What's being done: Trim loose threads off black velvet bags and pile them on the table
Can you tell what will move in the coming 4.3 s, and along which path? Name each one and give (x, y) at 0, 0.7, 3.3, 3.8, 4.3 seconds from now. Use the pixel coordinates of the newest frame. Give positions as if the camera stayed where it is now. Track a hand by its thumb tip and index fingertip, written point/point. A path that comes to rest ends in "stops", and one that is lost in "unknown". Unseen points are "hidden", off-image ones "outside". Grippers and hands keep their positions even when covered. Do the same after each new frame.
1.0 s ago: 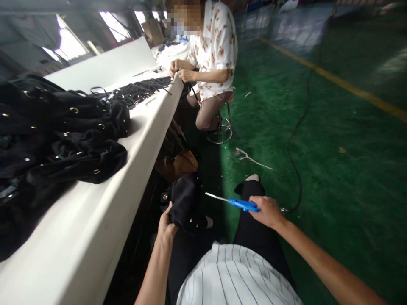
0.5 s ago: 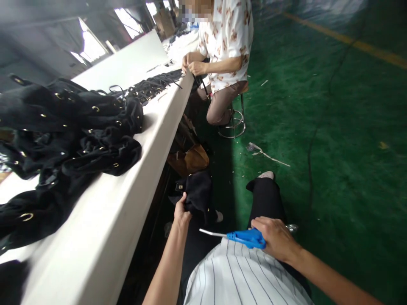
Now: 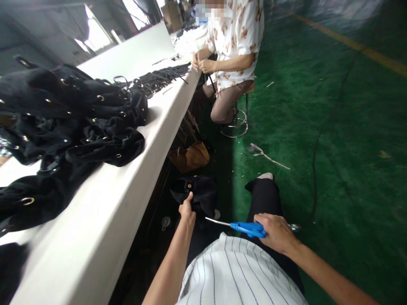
blue air blow gun: (247, 229) (262, 205) hidden hidden (251, 205)
black velvet bag: (35, 200) (35, 200) hidden outside (97, 275)
right hand: (261, 223)/(259, 225) (269, 210)/(272, 214) unknown

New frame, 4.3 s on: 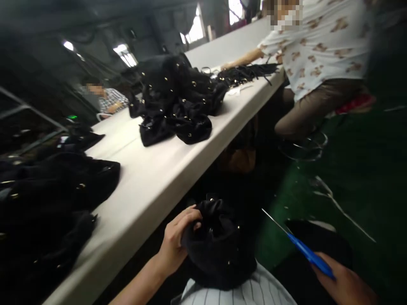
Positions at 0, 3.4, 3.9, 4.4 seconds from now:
blue air blow gun: (310, 255) hidden hidden (293, 259)
black velvet bag: (219, 244) hidden hidden (224, 209)

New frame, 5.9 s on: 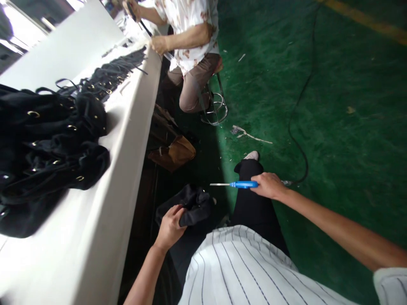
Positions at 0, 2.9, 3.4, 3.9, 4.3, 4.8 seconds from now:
blue air blow gun: (244, 185) (223, 206) (227, 201) (235, 189) (231, 187) (230, 183)
black velvet bag: (188, 208) hidden hidden hidden (166, 205) (176, 202)
right hand: (253, 185)/(256, 187) (236, 210)/(240, 207) (235, 200)/(237, 203) (239, 193)/(243, 196) (236, 191)/(241, 194) (235, 187)/(239, 189)

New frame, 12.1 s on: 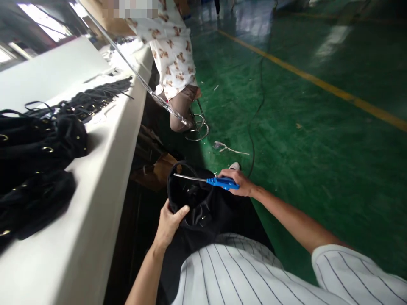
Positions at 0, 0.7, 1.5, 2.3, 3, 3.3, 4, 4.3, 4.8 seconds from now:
blue air blow gun: (222, 183) (218, 182) (214, 210) (213, 230) (211, 220) (211, 224) (218, 209) (205, 218) (214, 216)
black velvet bag: (198, 203) (184, 221) (157, 221) (160, 225) (163, 222) (168, 226) (179, 236) (176, 241) (176, 243)
left hand: (189, 206)/(184, 199) (177, 225)/(173, 223) (158, 227)/(152, 225) (152, 230)/(148, 230) (152, 230)/(154, 227) unknown
right hand: (222, 187)/(217, 183) (222, 188)/(220, 183) (222, 206)/(225, 208) (219, 221)/(223, 221) (217, 220)/(220, 221) (217, 219)/(220, 219) (223, 212)/(227, 213) (211, 213)/(214, 214) (221, 210)/(223, 212)

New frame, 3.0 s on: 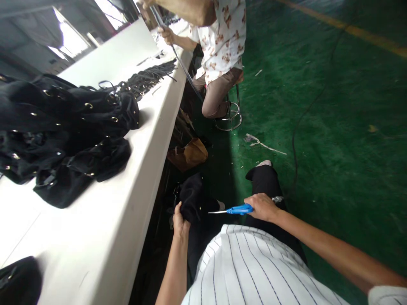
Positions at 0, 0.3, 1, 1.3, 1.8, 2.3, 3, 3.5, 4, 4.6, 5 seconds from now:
blue air blow gun: (240, 209) (239, 213) (248, 201) (233, 206) (243, 207) (259, 221) (225, 204) (219, 211) (218, 210) (237, 194) (236, 198)
black velvet bag: (192, 198) (196, 203) (205, 214) (203, 218) (201, 219) (203, 221) (199, 228) (199, 225) (199, 224) (197, 231) (196, 232)
right hand: (246, 212)/(249, 213) (246, 210)/(249, 211) (254, 205)/(258, 208) (241, 203)/(244, 205) (252, 203)/(254, 206) (267, 214)/(270, 218) (231, 203)/(234, 205) (225, 203)/(228, 205) (224, 203)/(227, 205) (245, 195)/(248, 198) (243, 196)/(246, 198)

